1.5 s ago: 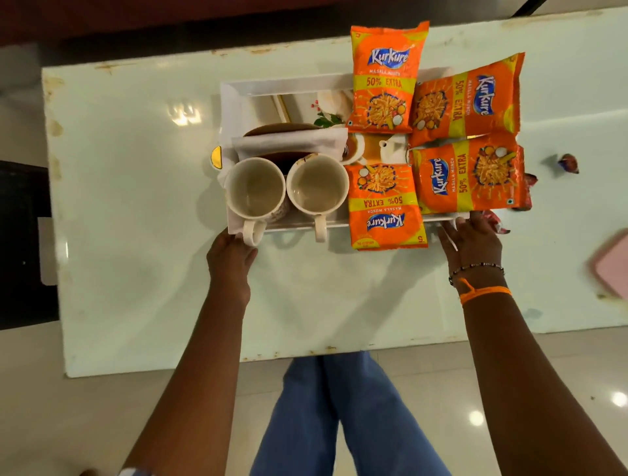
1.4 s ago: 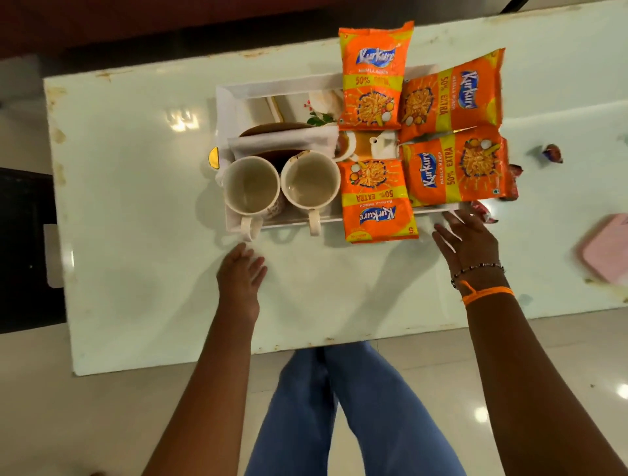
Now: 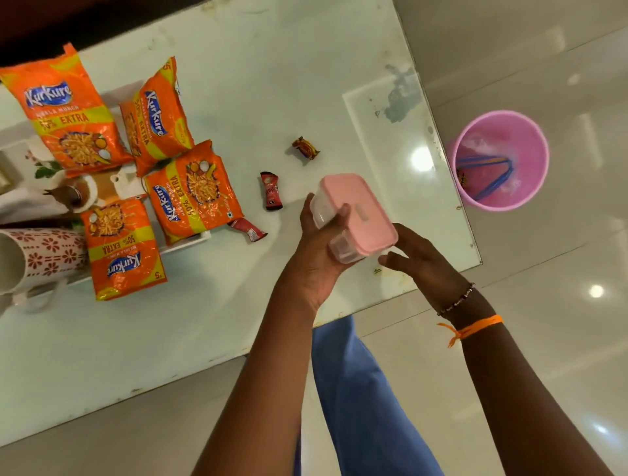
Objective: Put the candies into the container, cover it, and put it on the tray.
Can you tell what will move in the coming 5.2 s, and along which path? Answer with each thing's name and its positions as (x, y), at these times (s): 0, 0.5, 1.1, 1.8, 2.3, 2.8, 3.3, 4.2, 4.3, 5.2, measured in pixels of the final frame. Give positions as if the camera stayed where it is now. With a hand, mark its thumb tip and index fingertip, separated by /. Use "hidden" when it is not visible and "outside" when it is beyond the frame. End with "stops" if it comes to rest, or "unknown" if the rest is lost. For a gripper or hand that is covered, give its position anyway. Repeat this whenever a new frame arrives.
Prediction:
clear plastic container: (341, 224) (325, 236) (255, 262) (221, 278) (227, 280) (214, 296) (218, 301) (242, 288) (238, 292) outside
pink container lid: (360, 212) (345, 224) (327, 242) (327, 242) (327, 242) (327, 242) (313, 244) (260, 271) (257, 275) outside
brown and blue wrapped candy: (305, 148) (305, 148) (305, 148) (264, 267) (246, 255) (231, 270) (246, 263) hidden hidden hidden
red wrapped candy: (271, 190) (271, 190) (271, 190) (263, 193) (249, 251) (230, 290) (240, 289) hidden hidden hidden
red wrapped candy: (248, 229) (248, 229) (248, 229) (248, 229) (248, 229) (254, 245) (217, 293) hidden hidden hidden
left hand: (356, 205)/(332, 191) (345, 218)/(320, 201) (233, 261)/(253, 233) (198, 276)/(235, 248) (197, 278)/(228, 260) (185, 295)/(214, 275) (200, 286)/(230, 270) (229, 275)/(259, 250) (230, 284)/(253, 256) outside/(31, 330)
right hand: (376, 256)/(368, 226) (333, 245)/(334, 220) (341, 181)/(344, 165) (261, 222)/(254, 202) (249, 251)/(236, 242) (253, 242)/(260, 238) (294, 252)/(295, 226) (258, 294)/(278, 263) (254, 305)/(270, 266) (53, 315)/(67, 341)

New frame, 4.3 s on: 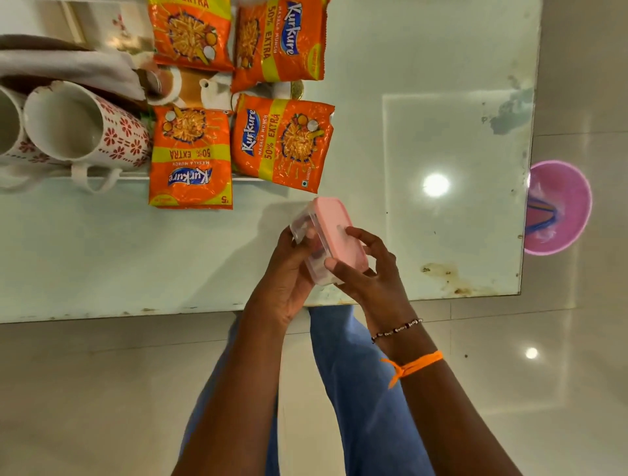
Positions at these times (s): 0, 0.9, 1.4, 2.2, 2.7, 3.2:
clear plastic container: (316, 244) (60, 253) (58, 242) (50, 1) (58, 7) (58, 7)
pink container lid: (341, 234) (48, 248) (47, 238) outside outside outside
orange Kurkure snack packet: (282, 140) (282, 140) (282, 140) (282, 140) (282, 140) (299, 132)
left hand: (328, 233)/(323, 216) outside/(80, 211) outside/(55, 216) outside/(13, 7) (6, 15)/outside (117, 158)/(139, 152)
right hand: (323, 263)/(343, 231) (124, 202)/(118, 236) (97, 181)/(120, 217) (99, 5)/(112, 14) (216, 72)/(225, 63) (332, 152)/(358, 128)

